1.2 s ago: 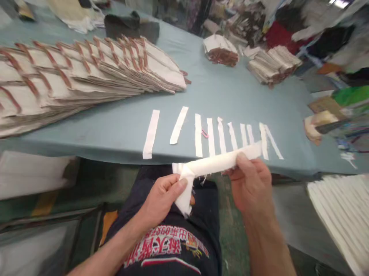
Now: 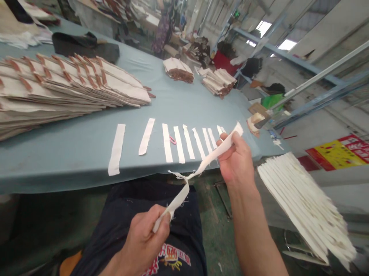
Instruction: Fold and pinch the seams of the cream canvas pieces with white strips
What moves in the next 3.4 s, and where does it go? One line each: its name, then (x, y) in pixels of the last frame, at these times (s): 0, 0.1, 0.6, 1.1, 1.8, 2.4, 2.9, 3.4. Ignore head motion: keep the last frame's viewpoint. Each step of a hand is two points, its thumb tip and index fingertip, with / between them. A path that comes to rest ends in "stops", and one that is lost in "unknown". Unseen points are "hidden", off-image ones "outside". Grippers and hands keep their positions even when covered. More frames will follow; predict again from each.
wide white cloth strip: (218, 152) (220, 153) (274, 163) (229, 211) (200, 204) (201, 207) (197, 202) (192, 202)
left hand: (165, 214)/(166, 231) (171, 218)/(173, 233) (181, 219)/(167, 239) (174, 174)/(179, 173) (180, 173)/(184, 174) (173, 188)/(166, 193) (179, 200)/(191, 194) (166, 176)/(164, 186)
right hand: (233, 129)/(230, 136) (232, 125)/(231, 135) (301, 122)/(293, 142) (226, 195)/(219, 196) (188, 193)/(188, 202) (192, 189)/(187, 197) (188, 186)/(185, 199) (181, 194)/(178, 207)

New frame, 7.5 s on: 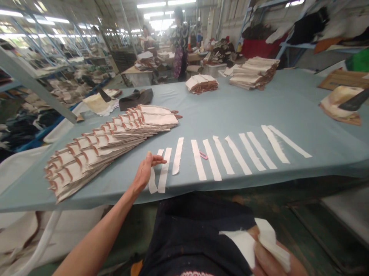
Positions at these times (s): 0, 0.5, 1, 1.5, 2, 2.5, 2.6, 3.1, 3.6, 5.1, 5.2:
wide white cloth strip: hidden hidden hidden (162, 191) (164, 185) (166, 183) (169, 181) (174, 184) (162, 195) stops
narrow white cloth strip: (153, 175) (157, 175) (156, 175) (157, 176) (155, 170) (158, 174) (158, 174) (159, 175) (160, 171) stops
left hand: (150, 151)/(162, 160) (139, 150)/(153, 153) (140, 147)/(153, 150) (138, 151)/(152, 154) (135, 151)/(145, 152) (133, 155)/(143, 157) (131, 157)/(140, 157) (131, 158)/(140, 158) (127, 156)/(138, 158) (151, 146)/(156, 140) (149, 147)/(154, 144)

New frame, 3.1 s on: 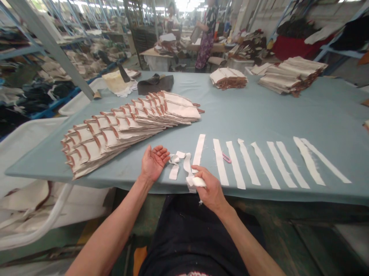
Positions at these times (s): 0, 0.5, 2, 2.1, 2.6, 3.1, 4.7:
wide white cloth strip: (197, 182) (179, 190) (181, 189) (181, 190) (182, 196) (209, 213) (257, 266)
narrow white cloth strip: (175, 168) (176, 164) (176, 164) (176, 164) (179, 155) (177, 160) (181, 158)
left hand: (150, 145)/(161, 148) (147, 142)/(158, 147) (170, 136)/(176, 131) (170, 137)/(175, 135) (188, 166)/(187, 174) (175, 152)/(181, 158) (237, 189)/(230, 190)
right hand: (196, 182)/(193, 182) (182, 188)/(179, 188) (183, 188)/(180, 188) (183, 188)/(180, 188) (182, 191)/(181, 192) (209, 214)/(206, 214) (240, 249)/(236, 257)

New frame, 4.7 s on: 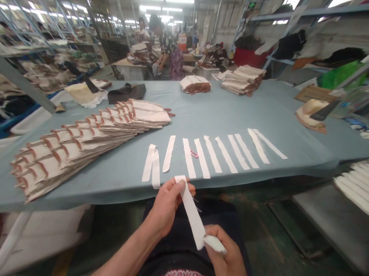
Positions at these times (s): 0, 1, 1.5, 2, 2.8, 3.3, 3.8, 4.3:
wide white cloth strip: (214, 244) (187, 197) (188, 198) (204, 207) (224, 211) (223, 205) (217, 212) (215, 207)
narrow white cloth strip: (191, 211) (180, 165) stops
left hand: (188, 179)/(189, 182) (183, 141)/(182, 138) (177, 167)/(181, 169) (177, 174)/(182, 171) (203, 209)/(204, 208) (219, 206)/(212, 225) (211, 209)/(205, 226) (214, 205)/(214, 221)
right hand: (200, 232)/(200, 242) (184, 183)/(182, 192) (185, 183)/(183, 192) (199, 198)/(194, 204) (227, 190)/(212, 195) (216, 203)/(204, 191) (220, 207)/(220, 227) (217, 206)/(212, 218)

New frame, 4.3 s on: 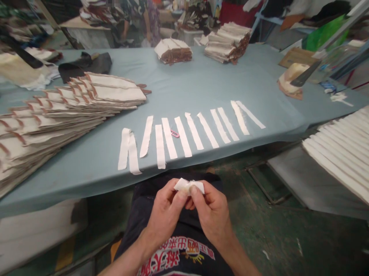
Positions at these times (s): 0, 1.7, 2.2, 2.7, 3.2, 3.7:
wide white cloth strip: (189, 186) hidden hidden (193, 196) (195, 197) (194, 192)
narrow white cloth strip: hidden (12, 120) (84, 164) (75, 163) stops
left hand: (186, 185)/(188, 199) outside (51, 173)/(54, 178) (92, 192)/(93, 189) (181, 197)/(189, 200) (197, 200)/(196, 192)

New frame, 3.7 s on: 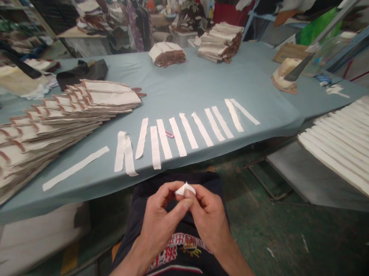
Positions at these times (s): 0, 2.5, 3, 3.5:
narrow white cloth strip: hidden (65, 137) (66, 146) (67, 154)
left hand: (188, 198)/(187, 190) (27, 129)/(35, 131) unknown

